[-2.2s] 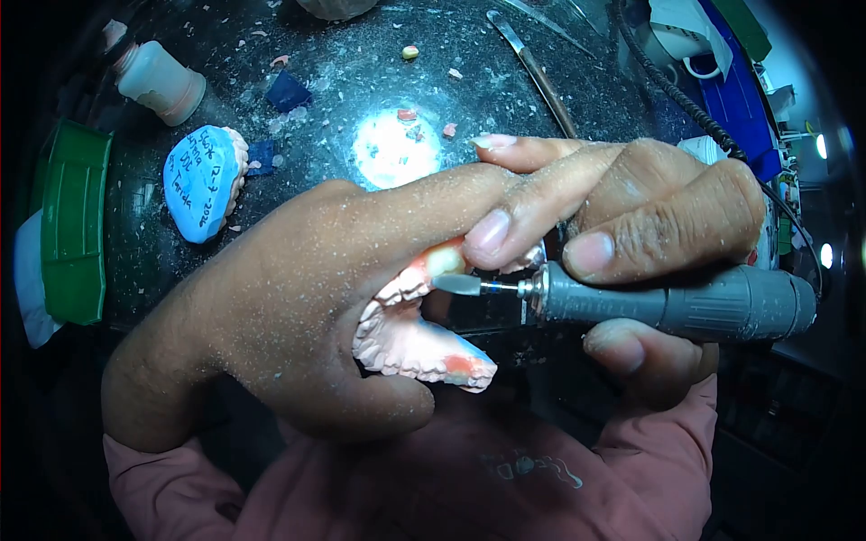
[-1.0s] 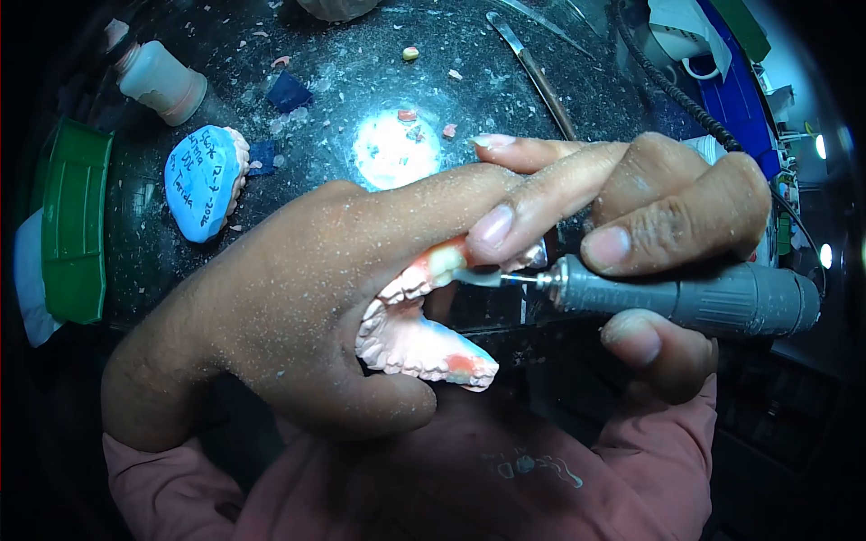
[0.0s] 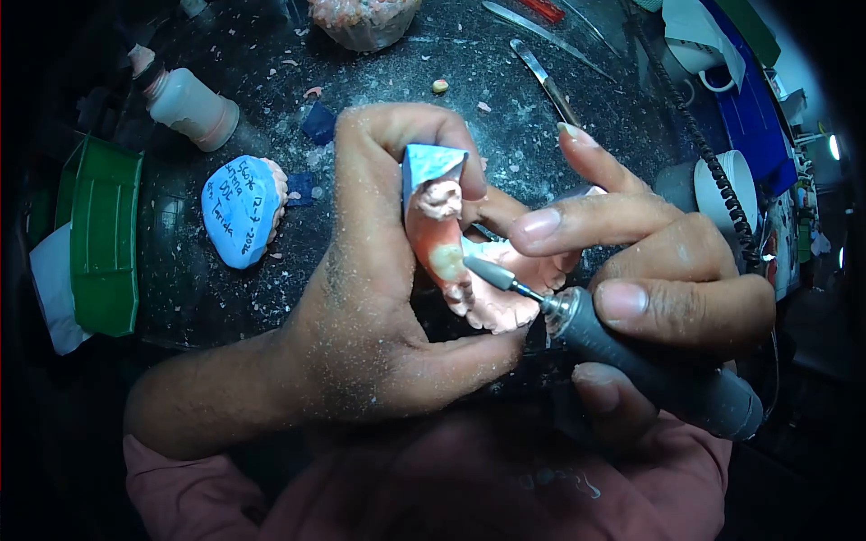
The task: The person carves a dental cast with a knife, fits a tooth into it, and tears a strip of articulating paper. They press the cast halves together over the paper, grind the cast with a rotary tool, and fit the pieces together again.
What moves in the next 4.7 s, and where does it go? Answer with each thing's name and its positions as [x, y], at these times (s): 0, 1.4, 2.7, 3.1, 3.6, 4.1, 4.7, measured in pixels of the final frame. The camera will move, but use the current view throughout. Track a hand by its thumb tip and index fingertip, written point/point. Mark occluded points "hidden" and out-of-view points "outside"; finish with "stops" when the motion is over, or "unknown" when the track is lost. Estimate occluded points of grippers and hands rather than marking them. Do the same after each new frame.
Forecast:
U-shaped lower dental cast with blue base: [460, 264] [461, 257] [476, 259] [475, 257] [451, 190] [437, 166] [523, 259]
gray rotary handpiece: [647, 358] [639, 359] [654, 352] [651, 348] [741, 116] [613, 67] [668, 90]
left hand: [521, 332]/[462, 161] [523, 331]/[460, 170] [521, 326]/[466, 160] [517, 316]/[464, 166] [494, 242]/[464, 79] [488, 275]/[418, 41] [526, 316]/[480, 68]
right hand: [571, 406]/[639, 295] [550, 412]/[596, 298] [580, 408]/[631, 290] [583, 409]/[632, 293] [722, 75]/[670, 46] [612, 103]/[638, 134] [542, 239]/[498, 154]

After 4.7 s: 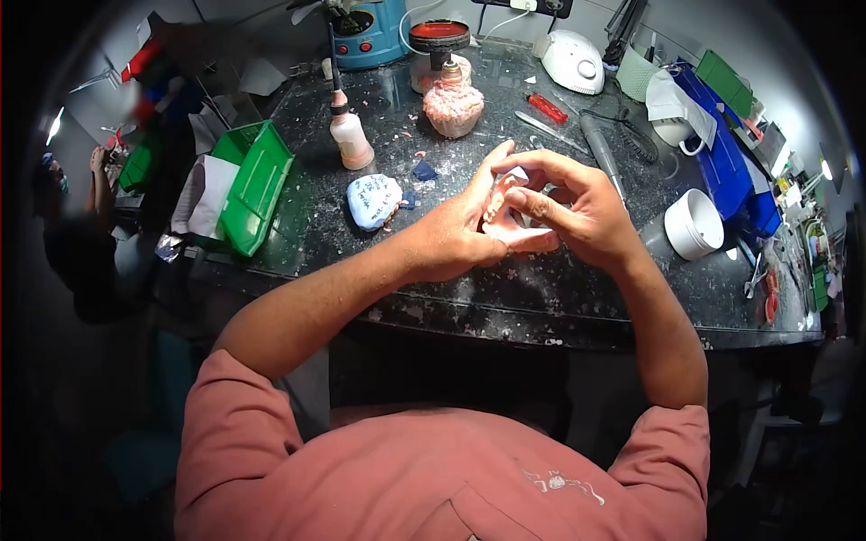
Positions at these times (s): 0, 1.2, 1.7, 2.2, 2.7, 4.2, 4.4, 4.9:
U-shaped lower dental cast with blue base: [514, 219] [571, 119] [531, 151] [527, 156] [526, 159] [515, 203] stops
upper dental cast with inscribed blue base: [374, 200] [495, 124] [486, 145] [487, 146] [491, 149] [462, 149] [466, 154] [471, 182]
left hand: [516, 244]/[501, 146] [476, 119]/[495, 103] [493, 157]/[491, 112] [501, 167]/[487, 99] [500, 170]/[485, 117] [414, 115]/[471, 125] [418, 116]/[478, 130] [443, 141]/[505, 171]
right hand: [514, 195]/[501, 172] [628, 116]/[580, 101] [519, 218]/[558, 116] [522, 221]/[542, 118] [517, 222]/[539, 116] [521, 232]/[511, 178] [536, 189]/[555, 160] [565, 181]/[584, 183]

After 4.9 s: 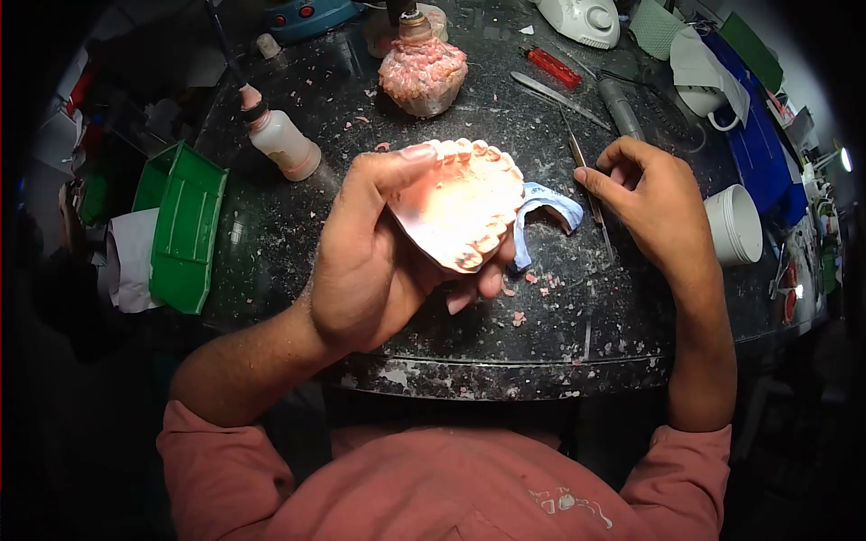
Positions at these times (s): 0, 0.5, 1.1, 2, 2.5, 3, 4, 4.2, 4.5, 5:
U-shaped lower dental cast with blue base: [539, 206] [539, 206] [539, 206] [515, 216] [604, 167] [597, 186] [577, 210] [573, 208] [559, 188] [531, 236]
upper dental cast with inscribed blue base: [456, 203] [430, 208] [427, 226] [431, 168] [483, 136] [488, 151] [498, 180] [499, 179] [490, 163] [504, 179]
left hand: [400, 154]/[508, 182] [369, 106]/[491, 185] [347, 114]/[483, 227] [371, 117]/[472, 100] [483, 194]/[449, 61] unknown
right hand: [589, 178]/[611, 176] [591, 180]/[611, 172] [591, 181]/[610, 172] [503, 285]/[543, 176] [538, 286]/[618, 95] [527, 316]/[612, 113] [537, 329]/[559, 129] [531, 319]/[561, 128] [510, 294]/[559, 123] [553, 274]/[557, 128]

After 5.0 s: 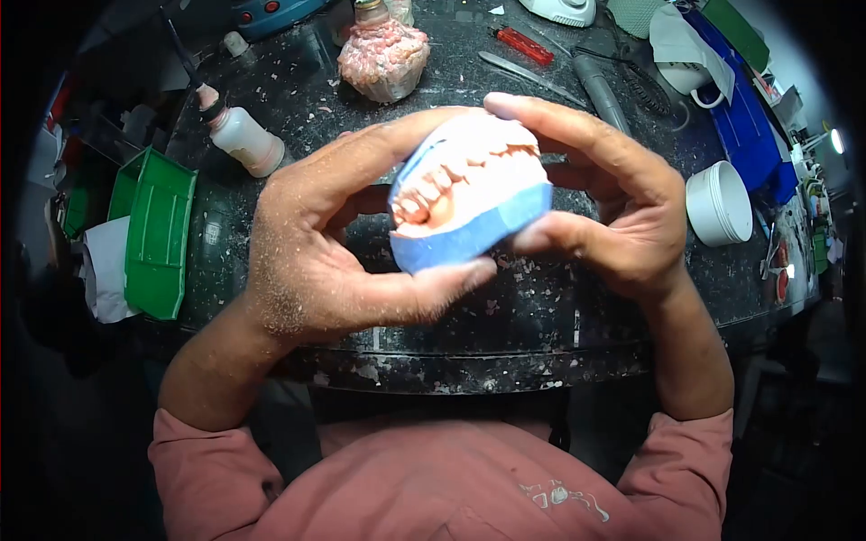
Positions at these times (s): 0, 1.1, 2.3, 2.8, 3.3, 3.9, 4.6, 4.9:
U-shaped lower dental cast with blue base: [480, 216] [384, 300] [454, 261] [437, 257] [435, 255] [529, 234] [427, 392] [431, 383]
upper dental cast with inscribed blue base: [457, 157] [463, 215] [483, 189] [476, 192] [469, 179] [506, 161] [397, 236] [401, 230]
left hand: [466, 277]/[452, 115] [469, 349]/[459, 148] [454, 354]/[424, 123] [446, 340]/[437, 121] [450, 327]/[428, 114] [465, 276]/[449, 120] [355, 114]/[467, 105] [354, 97]/[491, 118]
right hand: [519, 259]/[515, 99] [518, 295]/[515, 128] [513, 321]/[547, 132] [514, 305]/[550, 123] [517, 307]/[541, 119] [493, 313]/[662, 42] [510, 295]/[534, 172] [518, 308]/[543, 169]

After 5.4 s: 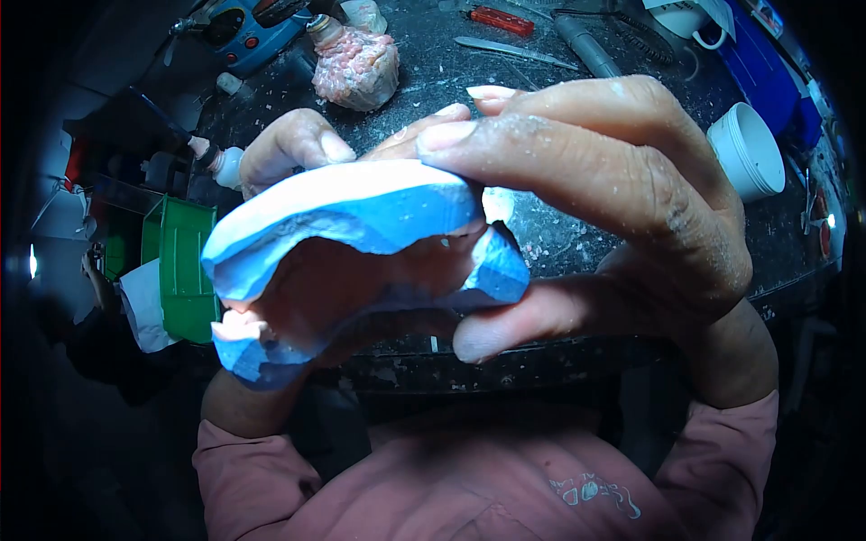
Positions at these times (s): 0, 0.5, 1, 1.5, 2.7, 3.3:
U-shaped lower dental cast with blue base: [359, 325] [364, 306] [363, 200] [377, 204] [382, 364] [430, 227]
upper dental cast with inscribed blue base: [345, 223] [350, 214] [338, 130] [344, 138] [357, 319] [403, 170]
left hand: [248, 77]/[452, 111] [406, 324]/[346, 137] [421, 223]/[353, 105] [430, 232]/[357, 117] [420, 343]/[365, 273] [462, 226]/[423, 103]

